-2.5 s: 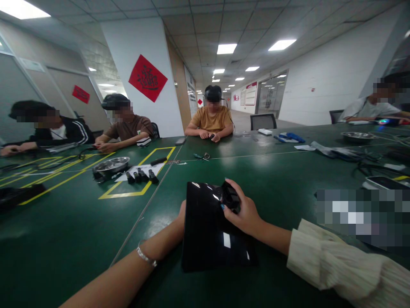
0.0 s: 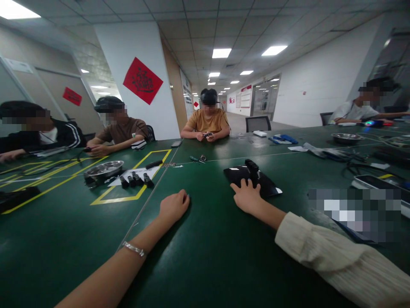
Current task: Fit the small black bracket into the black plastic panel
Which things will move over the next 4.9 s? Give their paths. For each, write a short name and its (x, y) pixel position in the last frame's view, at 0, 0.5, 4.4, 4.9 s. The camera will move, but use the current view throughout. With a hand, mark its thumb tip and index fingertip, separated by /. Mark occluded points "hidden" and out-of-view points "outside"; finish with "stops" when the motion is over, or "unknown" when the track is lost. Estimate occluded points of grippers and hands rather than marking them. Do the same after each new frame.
black plastic panel: (252, 180) (275, 171) (309, 172) (309, 172)
small black bracket: (252, 169) (276, 162) (312, 160) (311, 159)
right hand: (236, 196)/(232, 185) (261, 180)/(256, 173) (292, 167)/(302, 165) (307, 159)/(309, 154)

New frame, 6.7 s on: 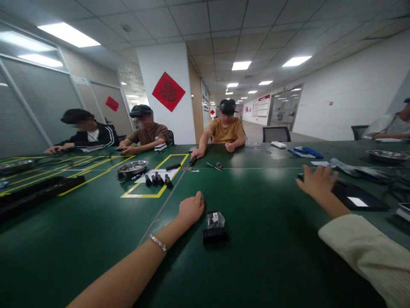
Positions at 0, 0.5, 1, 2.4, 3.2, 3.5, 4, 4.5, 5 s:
black plastic panel: (343, 192) hidden hidden (335, 160) (253, 187) (253, 214) (253, 228) stops

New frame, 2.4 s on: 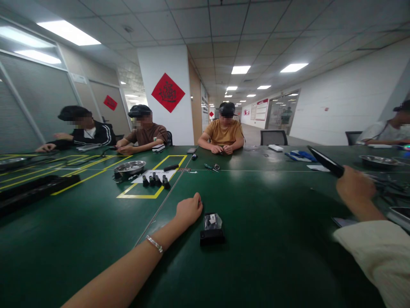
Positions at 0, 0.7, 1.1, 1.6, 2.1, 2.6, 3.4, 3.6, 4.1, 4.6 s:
black plastic panel: (330, 164) (250, 189) (250, 216) (250, 229) stops
right hand: (340, 172)/(337, 167) (262, 202)/(250, 190) (248, 245)/(237, 229) (256, 184)/(255, 178) (307, 188)/(311, 185) unknown

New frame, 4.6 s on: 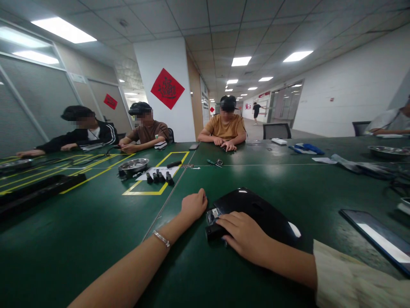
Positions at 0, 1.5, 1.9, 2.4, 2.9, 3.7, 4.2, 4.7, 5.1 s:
black plastic panel: (256, 222) (256, 222) (256, 222) (256, 222) (256, 222) (258, 224) (257, 217) (249, 207) (245, 201)
small black bracket: (215, 225) (254, 192) (258, 194) (252, 195) (250, 201) (256, 200) (260, 194) (263, 202) (265, 209)
small silver screw: (227, 244) (227, 244) (227, 244) (227, 244) (227, 244) (227, 244) (227, 244) (227, 229) (228, 217)
left hand: (206, 197)/(204, 197) (206, 198)/(204, 198) (206, 198)/(204, 198) (206, 198)/(204, 198) (206, 198)/(204, 198) (207, 196)/(203, 198) (230, 254)/(221, 237) (233, 231)/(227, 230) (225, 208)/(224, 206)
right hand: (225, 239)/(215, 224) (257, 182)/(253, 176) (263, 185)/(260, 181) (256, 197)/(249, 187) (252, 209)/(240, 190) (251, 193)/(247, 191) (257, 184)/(251, 183) unknown

